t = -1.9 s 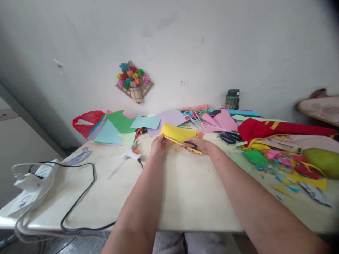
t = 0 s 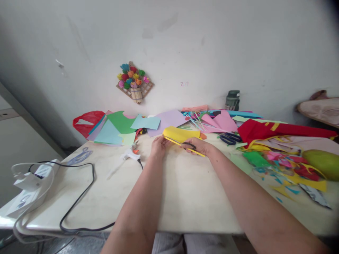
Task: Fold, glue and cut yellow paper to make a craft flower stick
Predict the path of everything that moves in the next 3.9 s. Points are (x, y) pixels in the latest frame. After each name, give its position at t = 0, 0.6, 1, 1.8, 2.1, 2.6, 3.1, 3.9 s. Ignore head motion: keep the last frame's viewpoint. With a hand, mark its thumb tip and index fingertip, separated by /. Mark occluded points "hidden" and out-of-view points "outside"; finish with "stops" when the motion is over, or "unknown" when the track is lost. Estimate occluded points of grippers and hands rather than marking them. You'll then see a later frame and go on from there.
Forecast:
yellow paper sheet: (181, 134) (182, 134) (182, 134) (183, 133) (184, 133) (185, 133) stops
left hand: (164, 135)/(164, 135) (165, 136)/(164, 136) (165, 135)/(165, 135) (168, 136)/(167, 137) (168, 136)/(167, 137) (169, 136)/(169, 138) (170, 137)/(169, 138) (171, 138)/(171, 139)

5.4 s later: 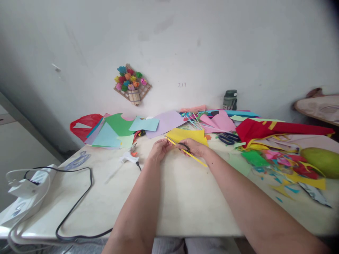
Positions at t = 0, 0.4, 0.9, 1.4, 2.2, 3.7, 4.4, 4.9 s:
yellow paper sheet: (187, 136) (187, 137) (187, 137) (187, 137) (187, 137) (184, 137) (182, 145) (173, 127)
narrow yellow paper strip: (188, 153) (188, 154) (182, 152) (170, 157) (163, 161) stops
black-handled scissors: (180, 145) (181, 145) (181, 145) (181, 137) (176, 142) (224, 136) stops
left hand: (168, 140)/(168, 140) (169, 141)/(169, 141) (165, 139)/(165, 139) (160, 137)/(160, 138) (160, 135)/(161, 139) (168, 136)/(167, 138) stops
right hand: (177, 147)/(181, 150) (177, 146)/(184, 148) (176, 146)/(181, 149) (177, 141)/(179, 141) (178, 145)/(179, 145) (198, 133)/(199, 135) (194, 136)/(195, 136) (187, 128)/(185, 128)

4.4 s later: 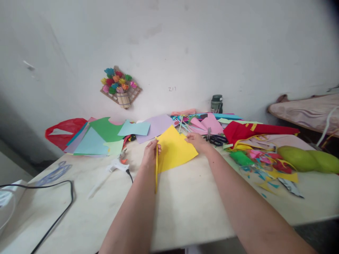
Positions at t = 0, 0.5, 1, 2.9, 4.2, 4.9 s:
yellow paper sheet: (175, 149) (164, 131) (150, 140) stops
narrow yellow paper strip: (157, 167) (156, 168) (158, 166) (160, 168) (160, 169) (156, 178)
small orange paper flower: (199, 140) (199, 140) (199, 140) hidden (174, 140) (170, 145)
left hand: (157, 140)/(158, 142) (159, 140)/(159, 142) (164, 142)/(163, 145) (168, 144)/(167, 147) (167, 143)/(166, 145) (165, 148)/(164, 151)
right hand: (186, 140)/(187, 140) (179, 132)/(177, 132) (166, 137)/(164, 142) unknown

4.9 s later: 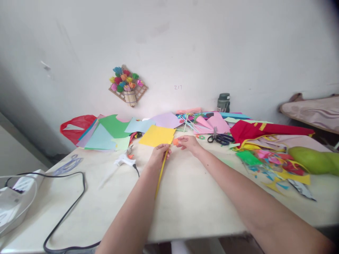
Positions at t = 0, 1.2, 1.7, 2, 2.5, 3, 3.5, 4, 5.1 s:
narrow yellow paper strip: (161, 173) (157, 164) (134, 165) (136, 159) (148, 167) (148, 170) stops
white hot glue gun: (124, 160) (124, 160) (141, 149) (151, 142) (168, 129) (168, 134) (164, 136) stops
small orange paper flower: (176, 142) hidden (167, 149) (167, 149) hidden hidden hidden hidden hidden
left hand: (171, 145)/(169, 147) (154, 136)/(154, 136) (125, 135)/(126, 136) (130, 128)/(132, 127) (149, 139)/(150, 139) (150, 144)/(150, 144) (149, 143)/(148, 144) stops
right hand: (178, 142)/(177, 139) (164, 143)/(164, 144) unknown

